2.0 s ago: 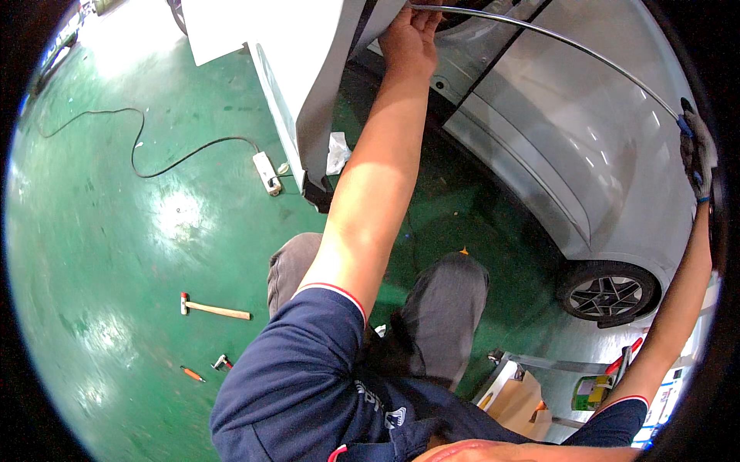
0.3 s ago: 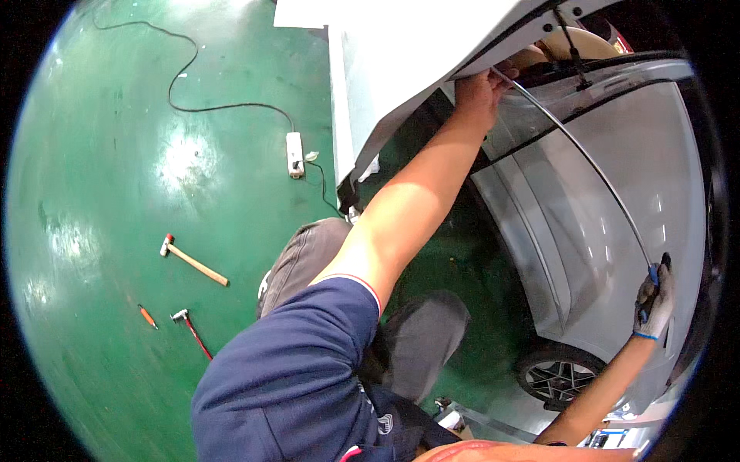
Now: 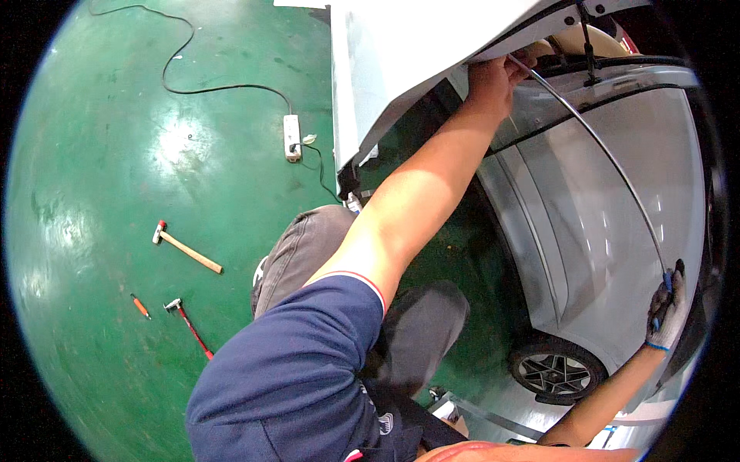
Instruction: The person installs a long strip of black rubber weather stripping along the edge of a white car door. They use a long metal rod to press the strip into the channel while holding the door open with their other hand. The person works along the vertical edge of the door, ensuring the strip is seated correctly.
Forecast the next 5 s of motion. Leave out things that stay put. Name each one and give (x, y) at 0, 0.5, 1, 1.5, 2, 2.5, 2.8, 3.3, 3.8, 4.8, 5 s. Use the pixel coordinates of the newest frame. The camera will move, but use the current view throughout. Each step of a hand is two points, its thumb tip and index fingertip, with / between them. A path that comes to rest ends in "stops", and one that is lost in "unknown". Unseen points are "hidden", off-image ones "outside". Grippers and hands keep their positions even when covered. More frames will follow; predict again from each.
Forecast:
right hand: (678, 273)/(678, 259) (681, 261)/(680, 247) (677, 261)/(675, 249) (681, 259)/(681, 247) (682, 258)/(684, 245) (682, 259)/(684, 247) (684, 264)/(684, 250) (685, 266)/(686, 253) (688, 264)/(690, 251) (684, 268)/(687, 254) (669, 266)/(670, 254)

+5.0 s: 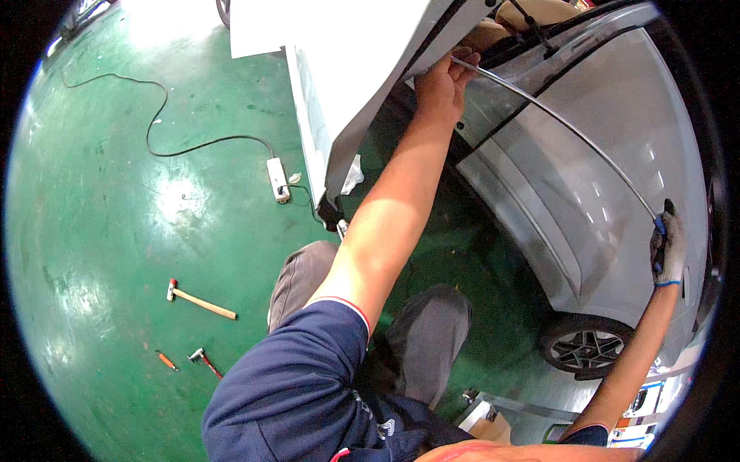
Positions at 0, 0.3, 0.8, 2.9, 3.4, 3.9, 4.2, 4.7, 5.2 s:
left hand: (445, 46)/(451, 43) (444, 44)/(453, 44) (425, 45)/(432, 37) (379, 36)/(395, 24) (422, 46)/(434, 42) (402, 39)/(417, 41) (410, 38)/(424, 45) stops
right hand: (669, 216)/(669, 203) (684, 215)/(685, 200) (686, 223)/(685, 207) unknown

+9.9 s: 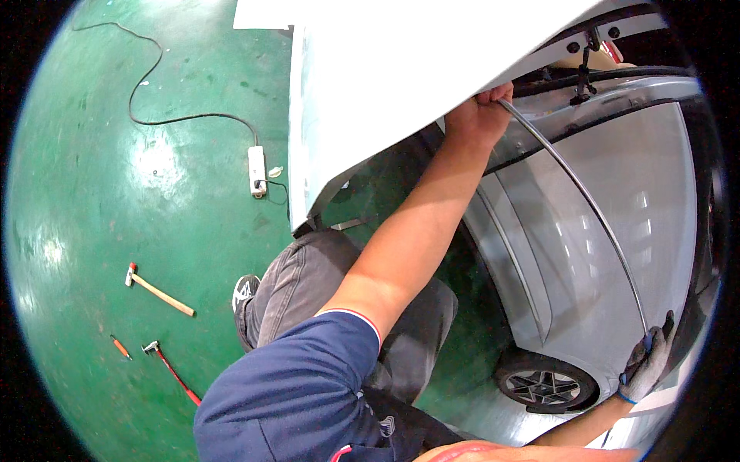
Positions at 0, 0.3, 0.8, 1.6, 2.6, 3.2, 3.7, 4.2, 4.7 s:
long metal rod with blue handle: (594, 207) (596, 206) (596, 201) (597, 193) (599, 192) (602, 192) (603, 190) (600, 193) (600, 196)
left hand: (454, 56)/(468, 73) (453, 56)/(468, 67) (437, 62)/(457, 50) (440, 60)/(458, 49) (442, 59)/(462, 47) stops
right hand: (660, 329)/(672, 309) (662, 330)/(672, 313) (665, 325)/(673, 308) (670, 316)/(676, 299) (672, 303)/(676, 287) (675, 312)/(680, 296) (674, 302)/(678, 286) (671, 308)/(677, 292) (671, 309)/(678, 292)

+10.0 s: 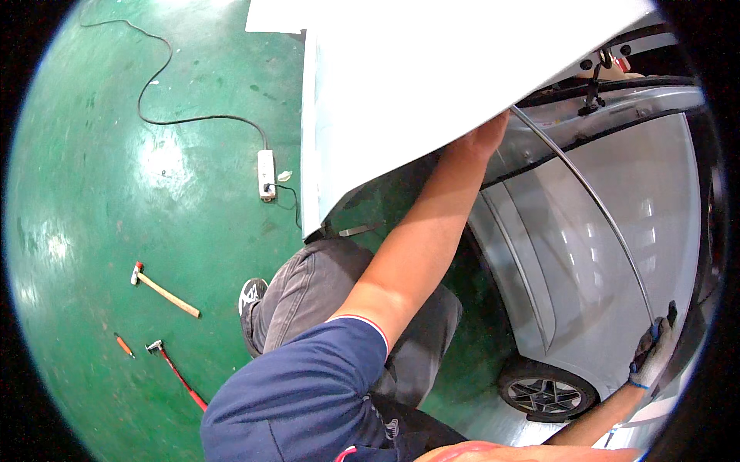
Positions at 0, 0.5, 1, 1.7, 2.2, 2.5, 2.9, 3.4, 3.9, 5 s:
right hand: (666, 321)/(672, 303) (672, 314)/(677, 298) (677, 316)/(684, 299) (667, 316)/(674, 300) (671, 313)/(676, 296) (678, 314)/(684, 296) (676, 309)/(681, 292) (673, 310)/(679, 293) (667, 321)/(674, 305) (660, 335)/(669, 318)

